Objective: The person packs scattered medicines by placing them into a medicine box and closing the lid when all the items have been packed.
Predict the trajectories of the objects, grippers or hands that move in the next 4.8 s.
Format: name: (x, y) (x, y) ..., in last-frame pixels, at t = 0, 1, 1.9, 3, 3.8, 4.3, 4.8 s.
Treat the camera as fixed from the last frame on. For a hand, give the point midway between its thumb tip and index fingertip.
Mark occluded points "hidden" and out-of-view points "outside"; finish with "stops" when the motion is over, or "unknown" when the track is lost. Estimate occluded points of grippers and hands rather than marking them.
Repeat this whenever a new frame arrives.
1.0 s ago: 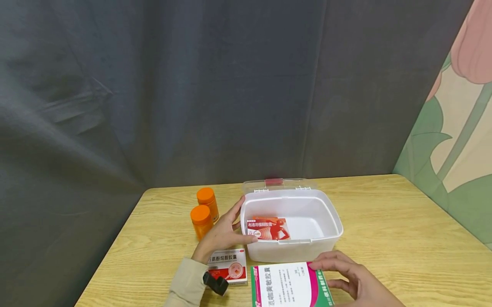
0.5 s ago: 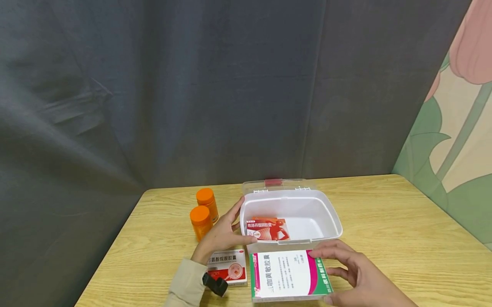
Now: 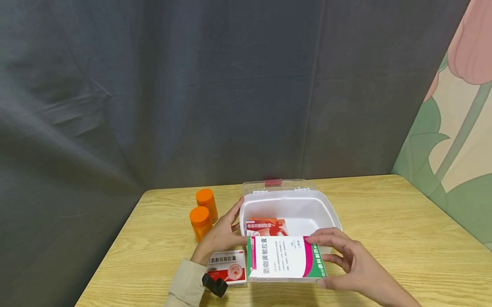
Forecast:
white, green and magenta medicine carton: (286, 258) (281, 232) (279, 217) (277, 214) (273, 219) (271, 223) (270, 224)
right hand: (318, 258) (313, 234) (310, 220) (305, 215) (296, 218) (294, 224) (294, 228)

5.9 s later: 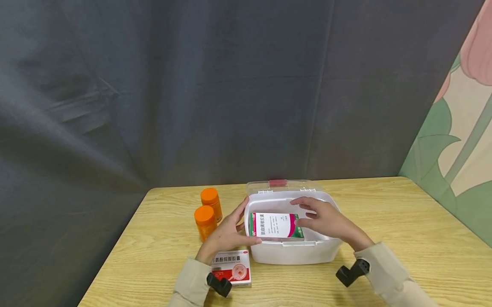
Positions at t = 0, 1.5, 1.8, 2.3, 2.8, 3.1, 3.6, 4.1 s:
right hand: (299, 214) (336, 213) (333, 215) stops

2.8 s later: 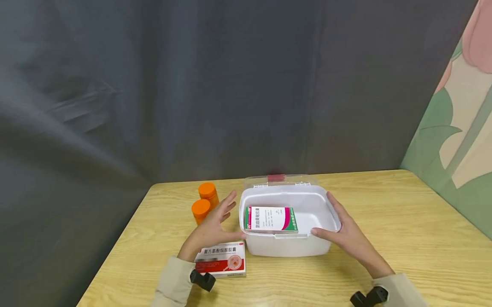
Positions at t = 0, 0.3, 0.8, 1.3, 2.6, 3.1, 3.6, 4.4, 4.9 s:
red and white medicine carton: (220, 259) (220, 259) (220, 259) (220, 259) (219, 260) (219, 260) (220, 259) (210, 251) (207, 237)
left hand: (247, 213) (238, 218) (229, 230) (219, 242) (214, 258) (212, 265) (212, 263) (200, 253) (195, 239)

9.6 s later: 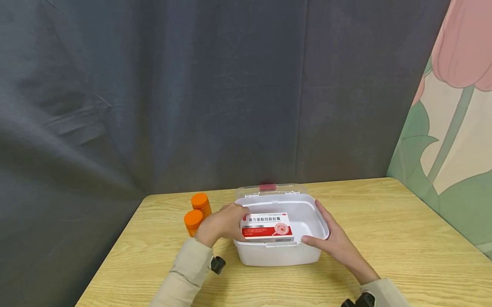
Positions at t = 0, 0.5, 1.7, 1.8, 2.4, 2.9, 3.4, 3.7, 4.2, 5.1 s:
left hand: (253, 230) (255, 225) (238, 205) (235, 205) (219, 199) (206, 202) (201, 205) (201, 209) (204, 216) (206, 218)

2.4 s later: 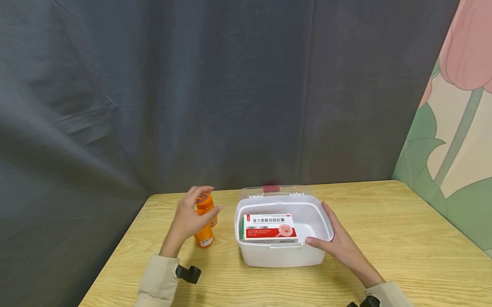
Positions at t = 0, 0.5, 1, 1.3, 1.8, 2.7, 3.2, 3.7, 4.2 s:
orange pill bottle: (204, 234) (204, 234) (204, 234) (204, 234) (200, 229) (201, 229) (201, 231) (204, 230) (205, 222)
left hand: (223, 199) (210, 202) (205, 205) (205, 209) (208, 216) (210, 218) (210, 219) (211, 217) (210, 209)

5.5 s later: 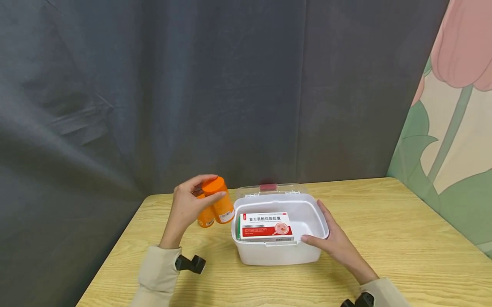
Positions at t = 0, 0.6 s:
orange pill bottle: (219, 200) (236, 198)
left hand: (227, 186) (246, 182)

